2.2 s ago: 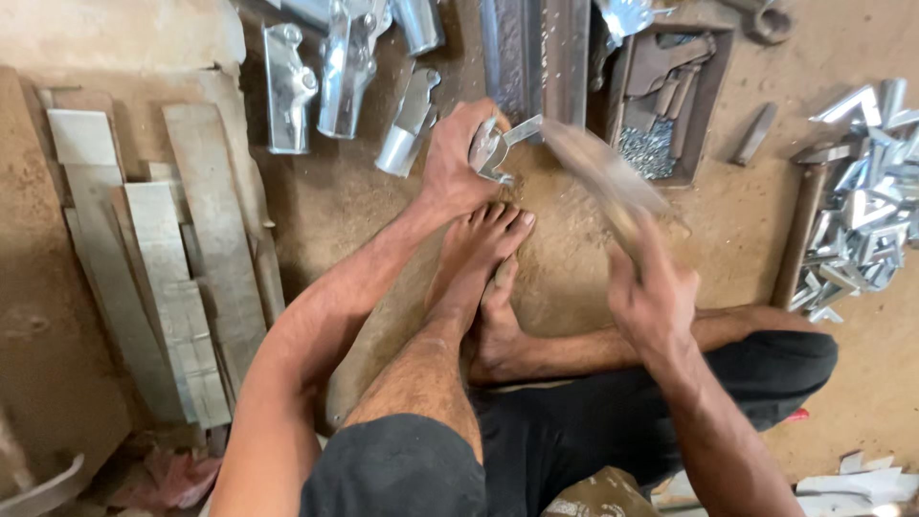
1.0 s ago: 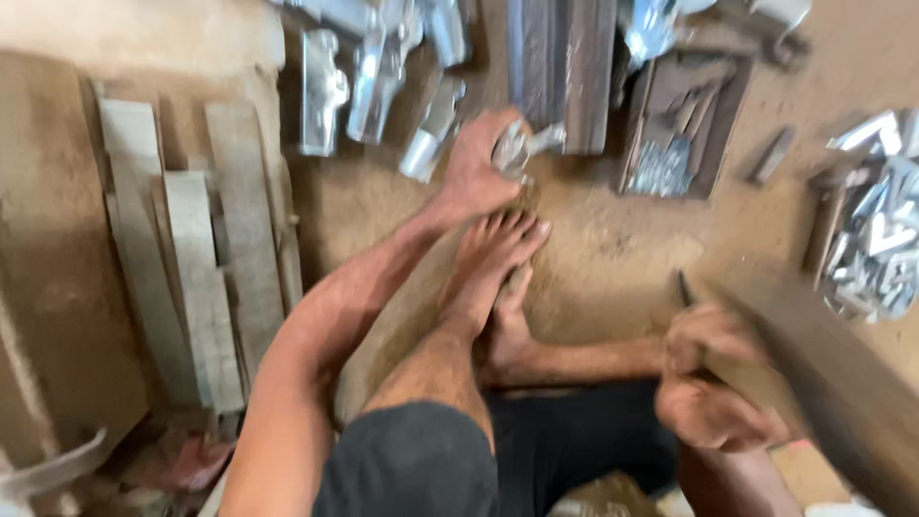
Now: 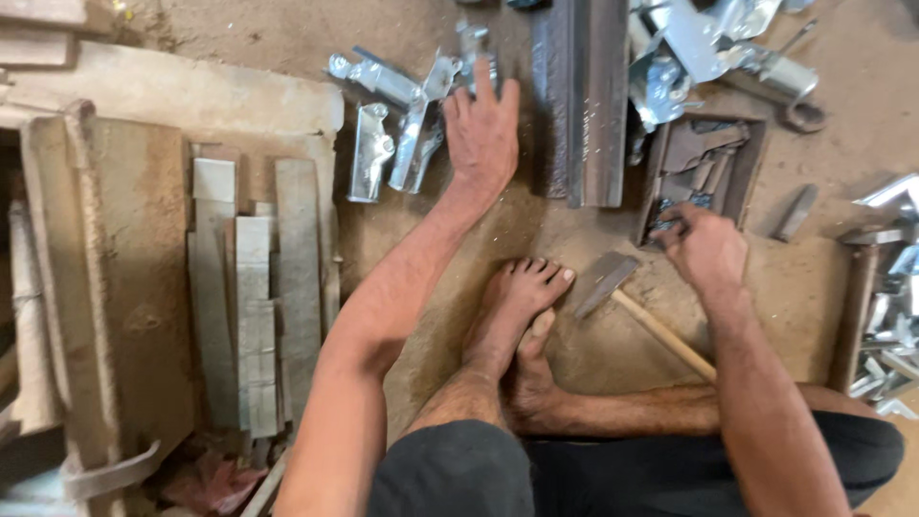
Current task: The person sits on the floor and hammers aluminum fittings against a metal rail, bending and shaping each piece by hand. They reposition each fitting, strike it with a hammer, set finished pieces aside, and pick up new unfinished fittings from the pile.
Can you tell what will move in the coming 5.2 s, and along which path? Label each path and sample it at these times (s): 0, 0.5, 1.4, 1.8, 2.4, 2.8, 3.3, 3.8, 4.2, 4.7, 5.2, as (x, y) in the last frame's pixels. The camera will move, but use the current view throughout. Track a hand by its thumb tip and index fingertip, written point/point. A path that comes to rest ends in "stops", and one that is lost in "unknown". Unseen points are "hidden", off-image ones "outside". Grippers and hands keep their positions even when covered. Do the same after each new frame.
wooden-handled hammer: (635, 310) (635, 310) (635, 310) (635, 310) (635, 310) (635, 310) (635, 310) (635, 310) (635, 310) (638, 314) (663, 297)
shiny aluminum tube fitting: (475, 57) (420, 141) (497, 264) (530, 265) (561, 281) (562, 272) (556, 273) (554, 273) (550, 273) (550, 244) (551, 231)
left hand: (499, 108)/(505, 81) (433, 159)/(381, 92) (511, 240)/(506, 212) (556, 282)/(540, 212) (549, 254)/(584, 237) (556, 257)/(579, 229) (553, 259)/(572, 231) (534, 249)/(570, 229) (556, 278)/(564, 232) (554, 248)/(555, 204) (555, 233)/(561, 196)
right hand: (654, 222)/(660, 208) (706, 217)/(705, 211) (572, 203)/(572, 185) (580, 242)/(581, 222) (579, 279)/(586, 271) (583, 262)/(583, 258) (574, 261)/(576, 255) (572, 264)/(575, 256) (569, 262)/(573, 254) (641, 346)/(662, 331) (669, 349)/(688, 338)

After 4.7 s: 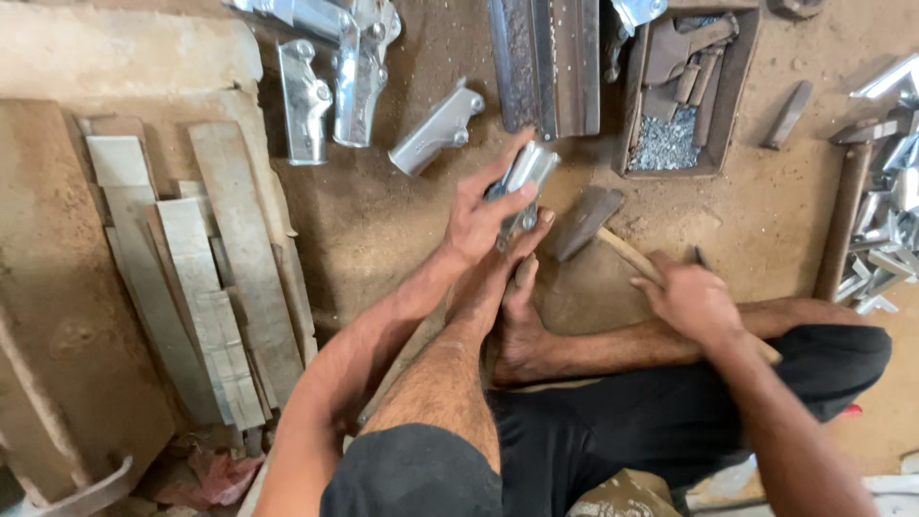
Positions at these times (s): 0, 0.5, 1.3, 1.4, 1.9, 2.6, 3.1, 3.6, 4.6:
wooden-handled hammer: (626, 251) (654, 231) (643, 227) (637, 198) (711, 311) (638, 258) (631, 255) stops
shiny aluminum tube fitting: (524, 187) (524, 170) (526, 159) (527, 157) (529, 155) (529, 153) (489, 223) (504, 194) (519, 206)
left hand: (530, 189)/(526, 138) (530, 171)/(532, 128) (534, 166)/(533, 116) (534, 166)/(532, 114) (537, 161)/(536, 113) (536, 177)/(528, 136) (496, 234)/(472, 180) (510, 239)/(496, 163) (518, 221)/(518, 182)
right hand: (629, 278)/(650, 260) (660, 281)/(678, 266) (645, 253)/(665, 236) (650, 247)/(671, 231) (663, 270)/(685, 261) (661, 295)/(681, 288) (655, 139)/(648, 131) (689, 124)/(697, 122) (539, 191)/(535, 160)

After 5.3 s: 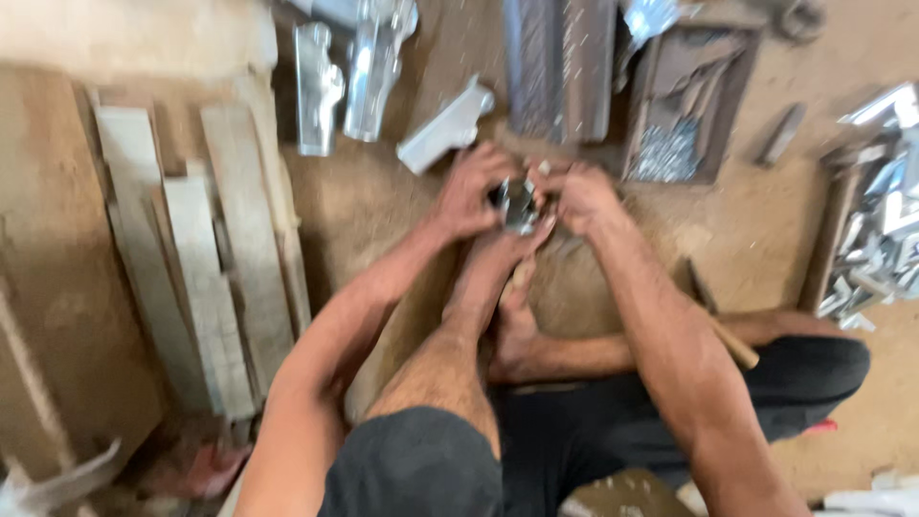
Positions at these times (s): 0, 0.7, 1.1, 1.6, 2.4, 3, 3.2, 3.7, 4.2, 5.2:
wooden-handled hammer: (718, 330) (626, 252) (649, 232) (645, 213) (628, 199) (653, 233) (658, 235) (618, 217) (672, 243) (669, 113)
shiny aluminum tube fitting: (517, 205) (511, 125) (509, 150) (512, 149) (513, 149) (508, 145) (511, 143) (507, 133) (524, 85) (542, 87)
left hand: (526, 209)/(531, 176) (522, 141)/(518, 116) (525, 161)/(520, 140) (522, 166)/(518, 140) (525, 168)/(516, 138) (524, 172)/(514, 137) (522, 164)/(517, 127) (514, 159)/(523, 128) (545, 123)/(549, 49) (563, 130)/(557, 60)
right hand: (505, 156)/(499, 145) (648, 300)/(664, 284) (648, 298)/(677, 268) (646, 280)/(670, 238) (637, 266)/(659, 226) (645, 287)/(670, 268) (649, 275)/(670, 257) (627, 271)/(645, 271) (675, 330)/(702, 299) (679, 230)/(700, 176)

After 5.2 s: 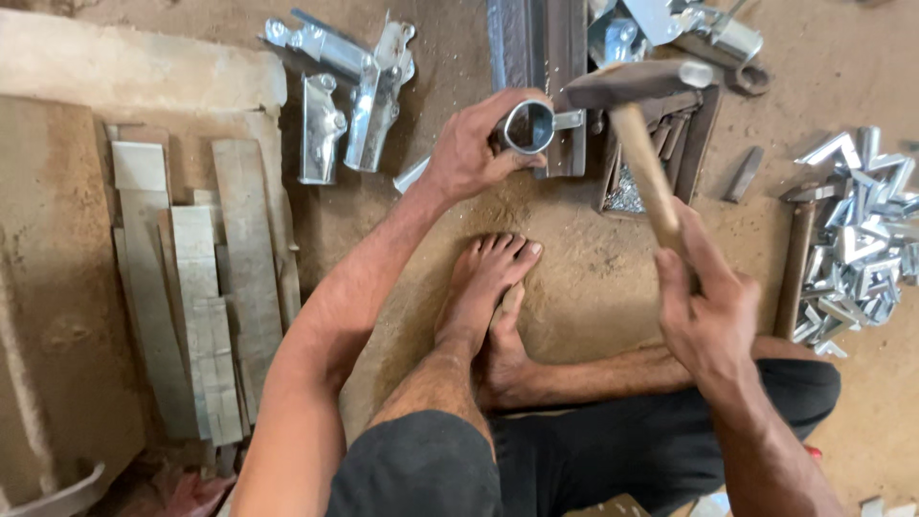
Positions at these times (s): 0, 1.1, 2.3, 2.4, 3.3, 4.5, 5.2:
wooden-handled hammer: (640, 151) (632, 191) (598, 222) (612, 215) (551, 257) stops
shiny aluminum tube fitting: (527, 128) (524, 143) (512, 214) (514, 213) (424, 57) stops
shiny aluminum tube fitting: (412, 175) (412, 175) (412, 175) (412, 175) (412, 175) (480, 247) (506, 252)
left hand: (547, 166)/(540, 104) (543, 172)/(544, 118) (512, 164)/(543, 183) (512, 167)/(538, 184) (469, 191)/(436, 123) (502, 229)/(492, 202) (539, 280)/(515, 201)
right hand: (656, 257)/(672, 208) (648, 278)/(669, 237) (622, 303)/(638, 269) (624, 300)/(640, 266) (629, 202)/(636, 184) (572, 198)/(572, 186) (539, 227)/(541, 204)

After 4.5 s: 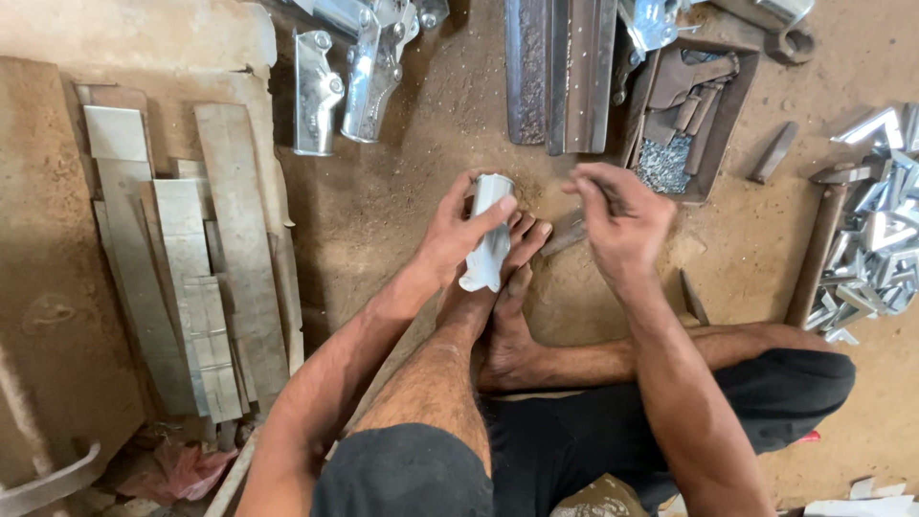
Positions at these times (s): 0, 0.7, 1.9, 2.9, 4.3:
wooden-handled hammer: (572, 237) (572, 237) (572, 237) (640, 252) (784, 423)
shiny aluminum tube fitting: (487, 230) (516, 238) (539, 239) (530, 184) (528, 177)
left hand: (510, 206)/(500, 177) (547, 262)/(526, 177) (528, 232)/(544, 187) (536, 182)/(537, 131) (541, 180)/(544, 126)
right hand: (586, 175)/(587, 162) (549, 205)/(553, 181) (552, 219)/(552, 211) (647, 311)/(661, 307) (748, 399)/(778, 369)

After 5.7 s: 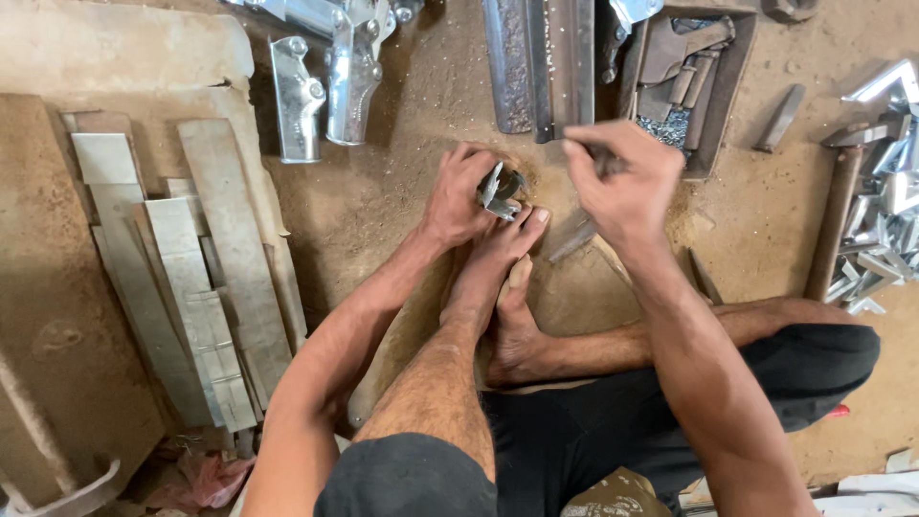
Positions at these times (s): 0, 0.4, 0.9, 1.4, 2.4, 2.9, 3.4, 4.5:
wooden-handled hammer: (605, 253) (605, 253) (605, 253) (605, 253) (631, 202) (639, 208) (636, 189) (895, 515)
shiny aluminum tube fitting: (503, 190) (506, 196) (506, 194) (504, 195) (498, 146) (498, 146) (499, 144) (499, 139)
left hand: (516, 199)/(510, 165) (513, 201)/(521, 163) (494, 200)/(522, 159) (526, 204)/(527, 168) (506, 157)/(506, 142) (503, 156)/(507, 135) stops
right hand: (575, 147)/(576, 134) (562, 152)/(563, 140) (494, 177)/(498, 147) (517, 164)/(528, 148) (649, 270)/(670, 231) (640, 251)/(663, 215) (644, 256)/(668, 216) (677, 321)/(710, 289)

